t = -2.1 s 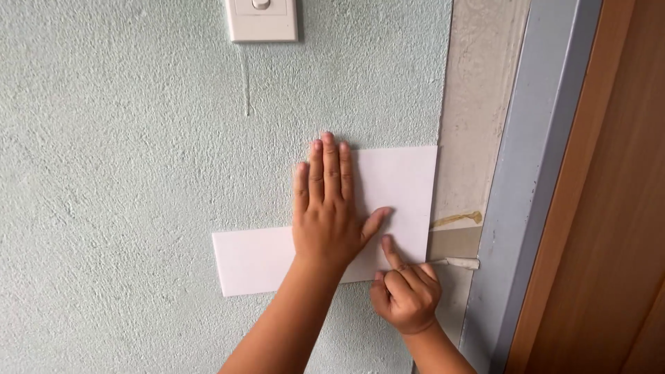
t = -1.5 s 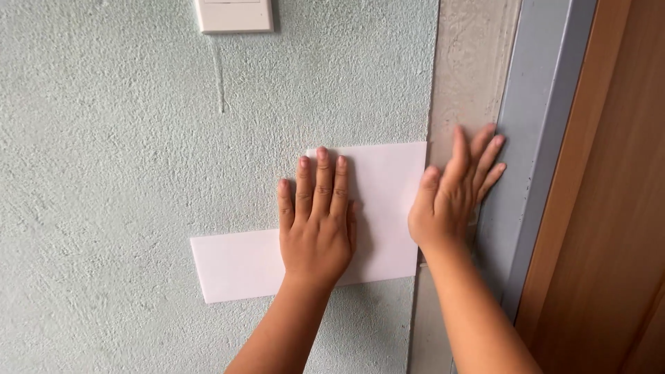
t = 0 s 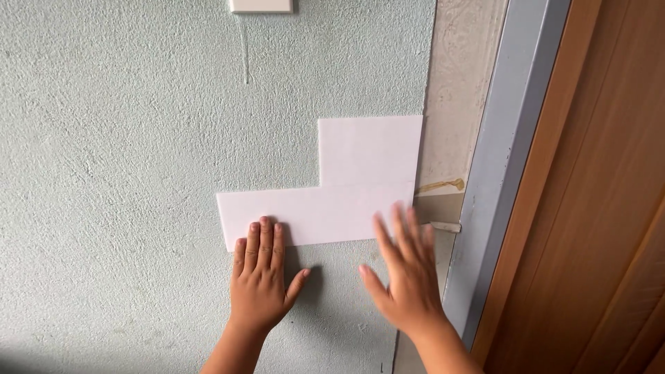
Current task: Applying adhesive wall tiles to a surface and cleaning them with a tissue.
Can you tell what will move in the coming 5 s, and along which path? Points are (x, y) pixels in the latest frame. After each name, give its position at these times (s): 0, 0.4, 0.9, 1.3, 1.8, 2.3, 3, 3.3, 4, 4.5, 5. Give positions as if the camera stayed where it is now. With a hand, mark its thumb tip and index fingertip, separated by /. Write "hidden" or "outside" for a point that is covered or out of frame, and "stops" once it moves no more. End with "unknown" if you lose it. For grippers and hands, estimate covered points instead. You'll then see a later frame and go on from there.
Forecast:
crumpled white tissue: hidden hidden hidden hidden outside outside outside (287, 326) (406, 222) (393, 207) (398, 212)
left hand: (309, 270)/(278, 225) (311, 272)/(278, 227) (312, 274)/(280, 229) (313, 272)/(277, 226) (138, 365)/(129, 345) outside outside (276, 321)/(282, 308) (349, 224)/(345, 210) stops
right hand: (361, 265)/(374, 221) (372, 260)/(380, 259) (369, 266)/(365, 256) (354, 262)/(366, 216) (290, 329)/(281, 307) outside outside/(216, 292) (288, 346)/(294, 299) (408, 219)/(420, 225) (386, 213)/(387, 208) (389, 216)/(387, 213)

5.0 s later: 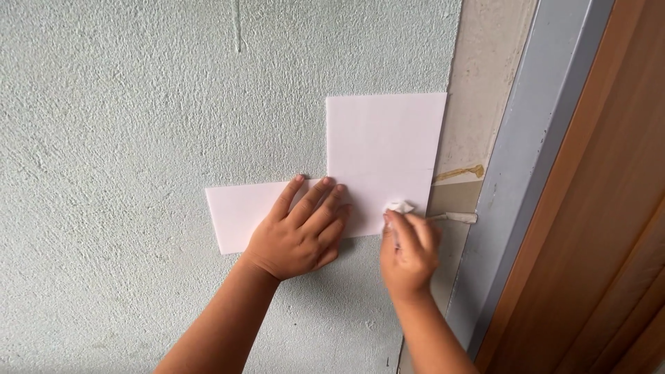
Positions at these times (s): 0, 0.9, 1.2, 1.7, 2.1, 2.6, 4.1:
crumpled white tissue: (399, 211) (401, 207) (379, 215) (426, 190) (368, 148) (363, 155) (410, 144)
left hand: (340, 232)/(343, 207) (342, 234)/(345, 206) (346, 241)/(347, 206) (260, 238)/(255, 196) (259, 242)/(247, 200) stops
right hand: (389, 214)/(386, 211) (396, 214)/(390, 213) (371, 222)/(365, 223) (422, 203)/(422, 195) (372, 146)/(369, 145) (364, 152)/(361, 153) (407, 141)/(400, 148)

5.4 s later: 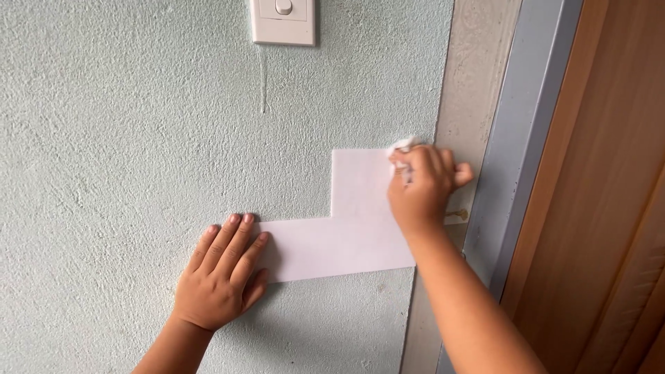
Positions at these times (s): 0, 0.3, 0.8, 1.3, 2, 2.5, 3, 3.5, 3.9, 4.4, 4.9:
crumpled white tissue: (401, 151) (346, 150) (355, 197) (370, 209) (441, 215) (432, 213) (346, 232) (285, 241) (428, 238) (268, 255) (417, 238)
left hand: (267, 269)/(263, 229) (268, 269)/(264, 230) (269, 267)/(271, 229) (270, 267)/(265, 229) (270, 265)/(266, 226) (269, 263)/(261, 228) (259, 270)/(234, 222) (264, 287)/(232, 226) (266, 290)/(230, 225) (268, 296)/(232, 224) (269, 299)/(214, 221)
right hand: (404, 152)/(395, 158) (347, 148)/(346, 161) (351, 191)/(351, 206) (372, 206)/(362, 212) (441, 221)/(436, 219) (434, 219)/(430, 214) (340, 232)/(338, 234) (285, 256)/(280, 256) (420, 232)/(415, 241) (252, 282)/(263, 271) (408, 234)/(408, 244)

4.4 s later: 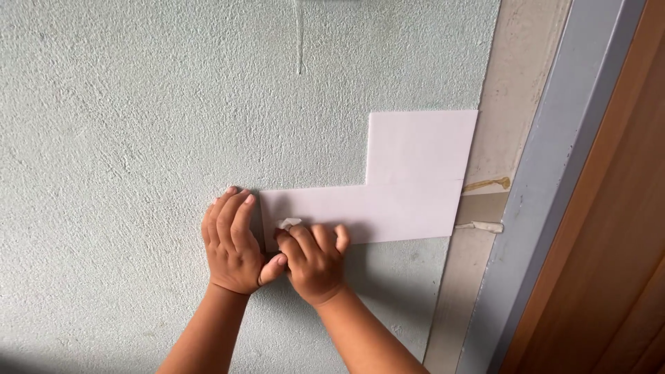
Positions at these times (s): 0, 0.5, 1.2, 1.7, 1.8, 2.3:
crumpled white tissue: (290, 223) (442, 206) (274, 206) (275, 217) (279, 227) (457, 220)
left hand: (293, 264)/(253, 194) (294, 266)/(235, 191) (288, 265)/(223, 195) (288, 274)/(229, 196) (288, 271)/(232, 195) (290, 257)/(244, 193)
right hand: (277, 250)/(285, 239) (430, 201)/(430, 211) (276, 237)/(270, 215) (276, 248)/(270, 225) (283, 251)/(273, 234) (445, 212)/(439, 223)

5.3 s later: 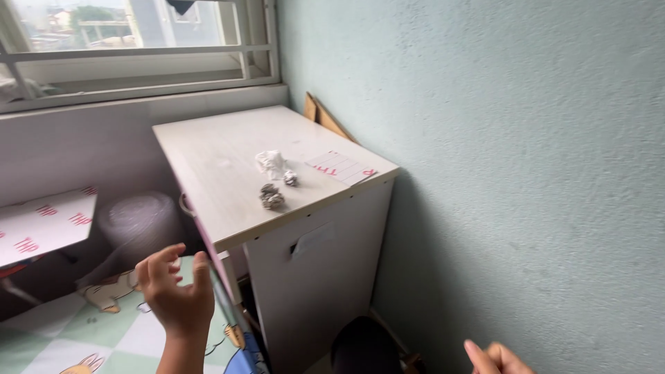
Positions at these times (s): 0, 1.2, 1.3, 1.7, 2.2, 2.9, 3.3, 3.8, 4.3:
white tissue sheet: hidden (192, 213) (192, 213) (181, 184) (437, 264) outside outside outside outside
left hand: (205, 254)/(189, 251) (191, 274)/(179, 238) (179, 237)/(170, 216) (155, 134)/(154, 136) (409, 213)/(430, 219) outside (659, 229)/outside outside (662, 230)/(662, 183)

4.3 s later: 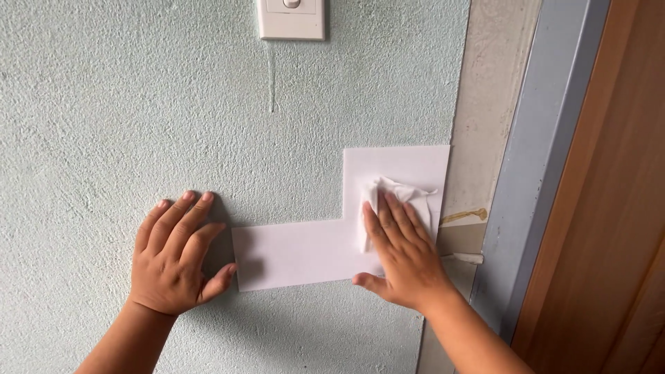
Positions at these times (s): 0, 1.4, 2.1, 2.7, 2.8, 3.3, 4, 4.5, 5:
white tissue sheet: (396, 206) (375, 189) (421, 210) (440, 177) (438, 191) (404, 260) (335, 240) (281, 245) (306, 247)
left hand: (239, 263)/(220, 221) (240, 263)/(213, 221) (238, 263)/(213, 220) (240, 263)/(215, 221) (240, 264)/(215, 222) (237, 262)/(211, 221) (237, 271)/(208, 216) (235, 279)/(205, 216) (239, 279)/(211, 216)
right hand: (351, 274)/(367, 202) (320, 264)/(347, 185) (371, 265)/(399, 201) (376, 233)/(419, 167) (375, 246)/(417, 182) (352, 315)/(388, 251) (239, 300)/(309, 229) (209, 346)/(248, 244) (300, 338)/(280, 265)

